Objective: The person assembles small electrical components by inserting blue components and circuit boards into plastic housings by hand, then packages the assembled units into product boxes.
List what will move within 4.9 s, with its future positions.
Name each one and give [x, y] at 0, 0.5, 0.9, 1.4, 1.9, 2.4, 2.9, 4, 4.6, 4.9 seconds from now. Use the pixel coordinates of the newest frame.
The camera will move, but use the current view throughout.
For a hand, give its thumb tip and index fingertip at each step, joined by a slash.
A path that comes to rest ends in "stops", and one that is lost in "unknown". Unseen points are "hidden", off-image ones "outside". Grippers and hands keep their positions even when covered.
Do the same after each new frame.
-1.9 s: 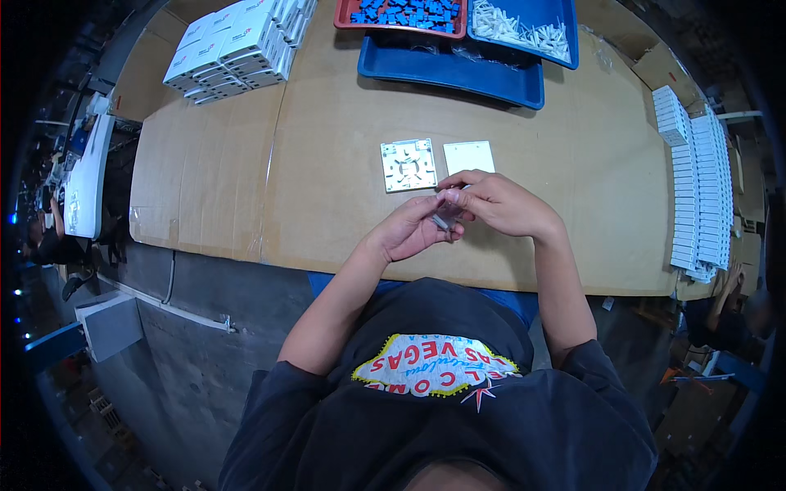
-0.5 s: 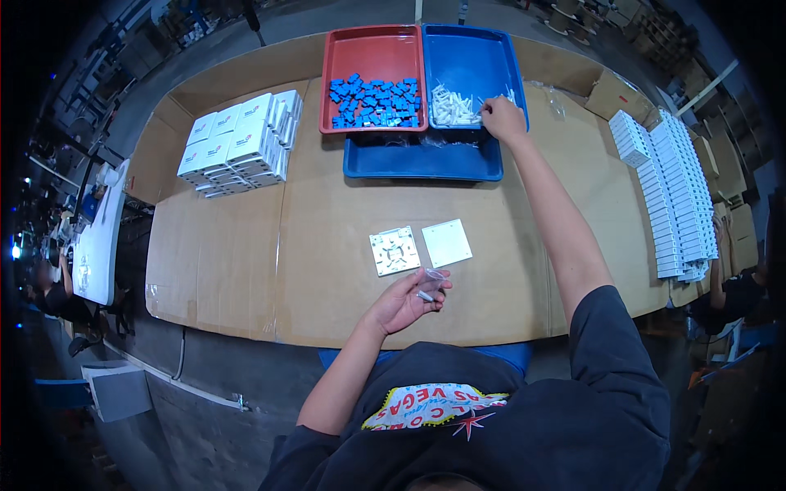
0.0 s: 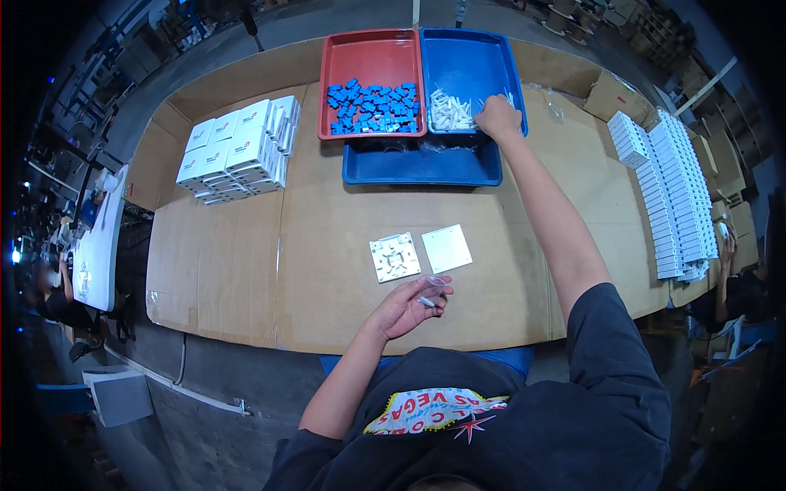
small clear plastic bag: [430, 292] [429, 294] [421, 278] [427, 288] [429, 295] [427, 295] [428, 295] [422, 289] [440, 299] [434, 303]
small metal screw: hidden [483, 113] [468, 216] [438, 267] hidden hidden hidden hidden hidden hidden
small white wall plug: hidden hidden hidden hidden hidden hidden hidden hidden [488, 109] [498, 122]
left hand: [421, 276]/[447, 280] [417, 276]/[444, 282] [405, 263]/[435, 259] [414, 273]/[438, 273] [421, 278]/[442, 284] [419, 277]/[438, 279] [415, 276]/[437, 276] [407, 276]/[436, 275] [434, 294]/[452, 290] [435, 298]/[447, 289]
right hand: [480, 117]/[486, 112] [494, 111]/[489, 112] [470, 216]/[467, 209] [446, 265]/[443, 261] [442, 285]/[437, 283] [432, 280]/[430, 288] [423, 281]/[422, 285] [483, 124]/[478, 118] [489, 109]/[491, 108] [506, 125]/[497, 122]

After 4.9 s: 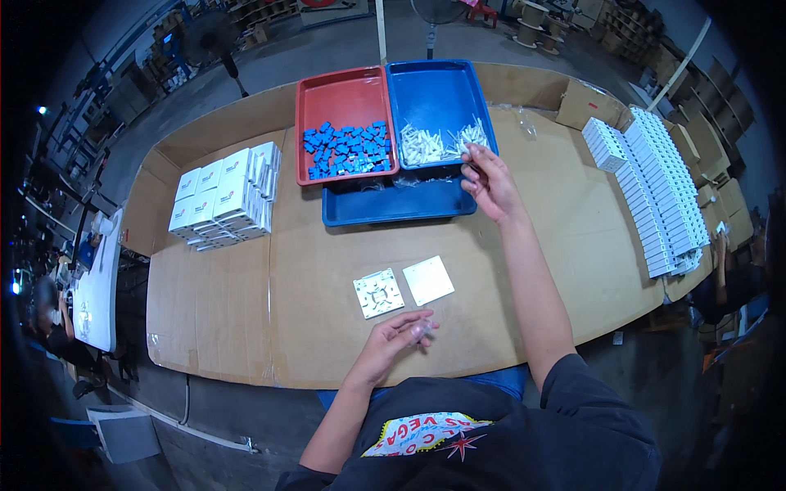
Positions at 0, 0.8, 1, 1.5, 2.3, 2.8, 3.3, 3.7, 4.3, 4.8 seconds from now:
small clear plastic bag: [420, 330] [406, 316] [406, 319] [409, 323] [405, 328] [408, 319] [410, 322] [398, 316] stops
small white wall plug: [468, 147] [409, 298] [404, 307] hidden hidden hidden hidden hidden hidden hidden
thin translucent sleeve: hidden hidden hidden hidden hidden hidden hidden [454, 161] [415, 287] [402, 304]
left hand: [420, 326]/[433, 315] [391, 301]/[414, 297] [395, 304]/[416, 302] [400, 307]/[424, 312] [397, 307]/[419, 307] [394, 309]/[419, 307] [401, 312]/[420, 307] [385, 305]/[410, 300] stops
right hand: [476, 150]/[467, 148] [418, 296]/[414, 290] [415, 305]/[409, 300] [421, 312]/[414, 309] [403, 311]/[402, 314] [476, 156]/[472, 151] [467, 143]/[469, 142] [461, 172]/[456, 171] [427, 280]/[424, 276] [410, 303]/[408, 302]

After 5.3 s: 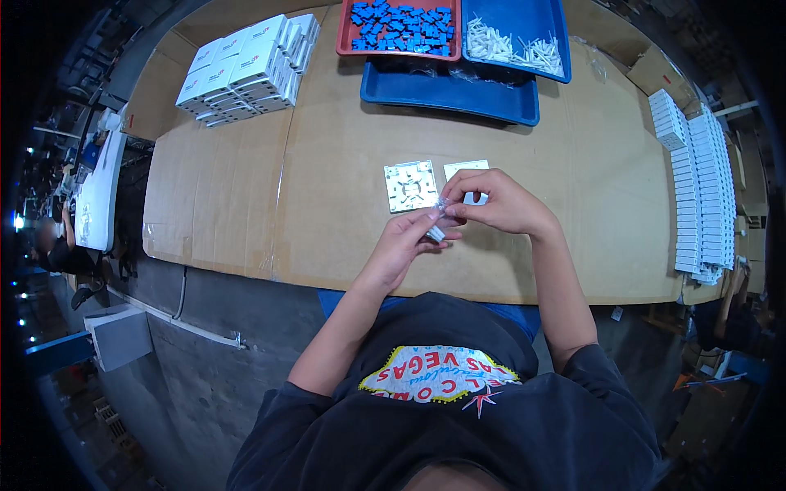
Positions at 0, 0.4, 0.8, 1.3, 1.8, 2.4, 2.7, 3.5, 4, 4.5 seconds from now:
small clear plastic bag: [438, 223] [442, 223] [433, 208] [432, 216] [433, 220] [438, 221] [436, 222] [439, 223] [436, 220] [440, 213]
left hand: [430, 209]/[449, 212] [437, 213]/[451, 215] [430, 205]/[426, 196] [420, 205]/[420, 198] [420, 205]/[421, 198] [427, 207]/[426, 201] [425, 207]/[426, 201] [429, 205]/[431, 201] [421, 208]/[423, 209] [426, 211]/[441, 209]
right hand: [453, 214]/[451, 210] [452, 214]/[461, 208] [443, 206]/[446, 181] [446, 202]/[444, 195] [444, 204]/[443, 199] [441, 205]/[436, 199] [439, 206]/[434, 201] [445, 202]/[443, 199] [447, 201]/[442, 199] [455, 200]/[448, 198]

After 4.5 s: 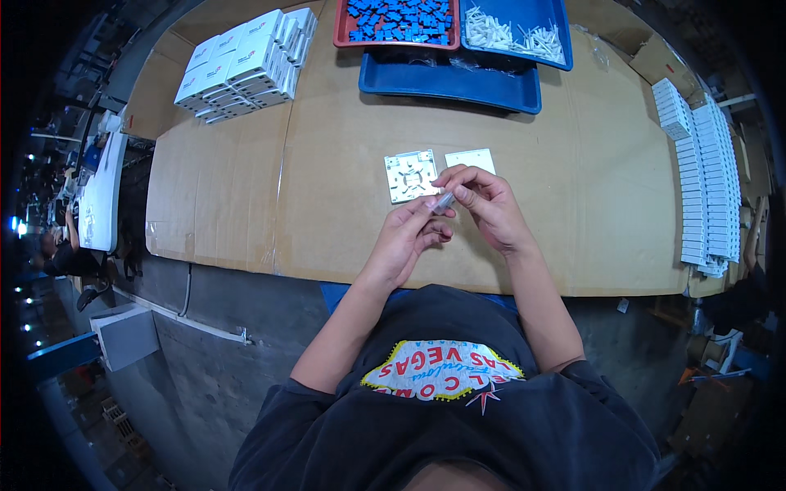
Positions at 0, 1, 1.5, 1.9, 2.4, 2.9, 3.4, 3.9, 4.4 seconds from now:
small clear plastic bag: [442, 203] [447, 193] [430, 194] [432, 193] [421, 197] [427, 196] [414, 175] [414, 185] [413, 189]
left hand: [428, 201]/[443, 198] [430, 204]/[427, 197] [419, 197]/[415, 183] [416, 199]/[412, 185] [414, 201]/[401, 174] [420, 210]/[421, 194] [402, 184]/[400, 175] [398, 196]/[402, 183] [404, 211]/[402, 191]
right hand: [457, 189]/[449, 187] [448, 203]/[444, 176] [445, 199]/[442, 174] [443, 203]/[438, 181] [439, 208]/[433, 190] [446, 199]/[441, 185] [430, 174]/[431, 167] [429, 189]/[432, 184] [433, 198]/[434, 191]

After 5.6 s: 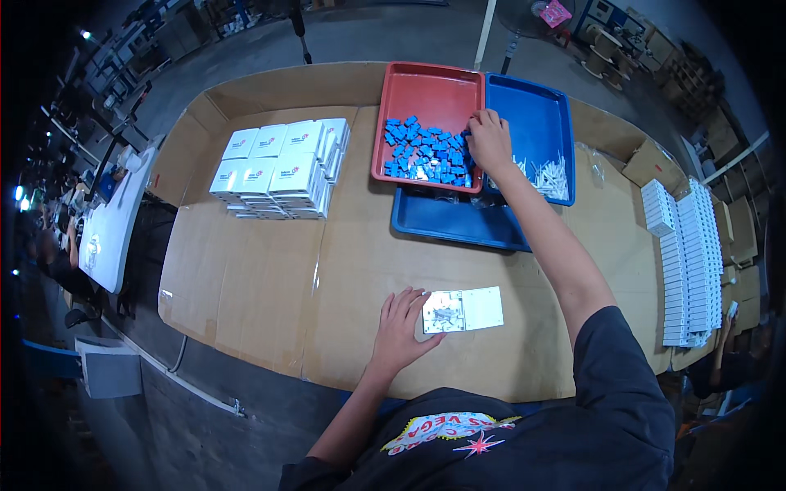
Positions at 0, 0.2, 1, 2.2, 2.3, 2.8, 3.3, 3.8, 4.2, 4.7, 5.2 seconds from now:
small clear plastic bag: [443, 315] [443, 315] [443, 315] hidden hidden hidden [434, 301] [433, 302] [431, 302] [417, 302] [424, 304]
white square housing base: [443, 312] [443, 312] [443, 312] [438, 308] [438, 308] [439, 308] [434, 300] [434, 300] [432, 301] [418, 303] [424, 308]
small blue connector: hidden [462, 126] [518, 190] [430, 298] [430, 298] [429, 295] [436, 280] [436, 279] [434, 280] [427, 295] [445, 319]
left hand: [442, 333]/[427, 294] [441, 332]/[427, 293] [441, 331]/[425, 291] [441, 331]/[417, 282] [442, 331]/[418, 283] [441, 332]/[420, 283] [434, 325]/[412, 280] [436, 325]/[415, 283] [435, 324]/[411, 284] [423, 312]/[399, 277] [396, 290]/[436, 283]
right hand: [471, 136]/[470, 125] [468, 133]/[470, 122] [532, 196]/[519, 171] [434, 305]/[432, 291] [434, 305]/[432, 291] [433, 312]/[430, 296] [457, 288]/[455, 273] [521, 241]/[518, 233] [498, 280]/[498, 266] [503, 302]/[501, 303] [482, 324]/[490, 294]

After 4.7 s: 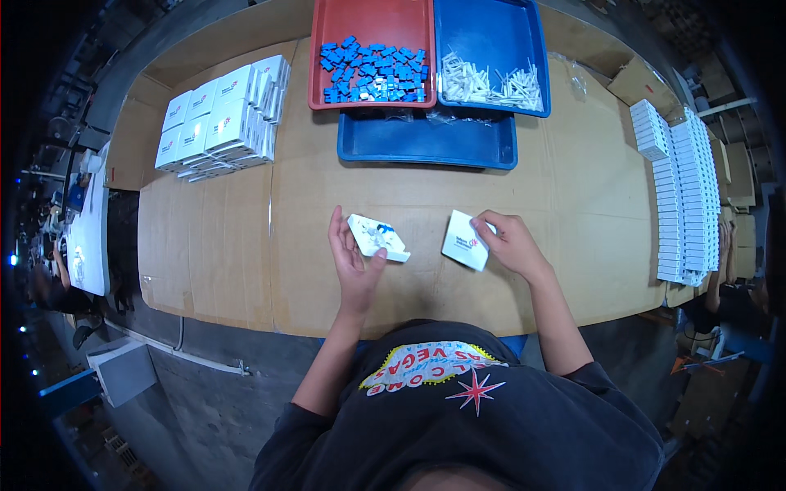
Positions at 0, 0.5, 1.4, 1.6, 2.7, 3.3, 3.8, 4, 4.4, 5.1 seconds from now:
small clear plastic bag: [373, 238] [382, 239] [418, 248] [416, 247] [419, 252] [417, 250] hidden hidden hidden hidden
white square housing base: [377, 238] [385, 242] [421, 249] [423, 249] [423, 254] [421, 252] [418, 258] [413, 260] [410, 264] [440, 248]
white square housing cover: [465, 241] [459, 236] [420, 221] [417, 229] [417, 232] [414, 236] [416, 247] [418, 258] [419, 263] [442, 263]
small blue connector: [384, 228] [408, 253] [445, 264] [447, 263] [445, 267] [443, 264] hidden hidden hidden hidden
left hand: [381, 248]/[352, 212] [350, 227]/[395, 214] [383, 226]/[431, 220] [384, 226]/[431, 219] [395, 226]/[433, 224] [394, 225]/[430, 224] [389, 229]/[430, 224] [386, 230]/[426, 225] [383, 229]/[424, 225] [432, 270]/[433, 238]
right hand: [473, 230]/[472, 230] [453, 255]/[459, 220] [431, 224]/[409, 210] [425, 231]/[405, 216] [414, 229]/[408, 239] [408, 230]/[410, 244] [415, 256]/[399, 228] [414, 275]/[399, 229] [422, 276]/[401, 235] [462, 262]/[445, 231]

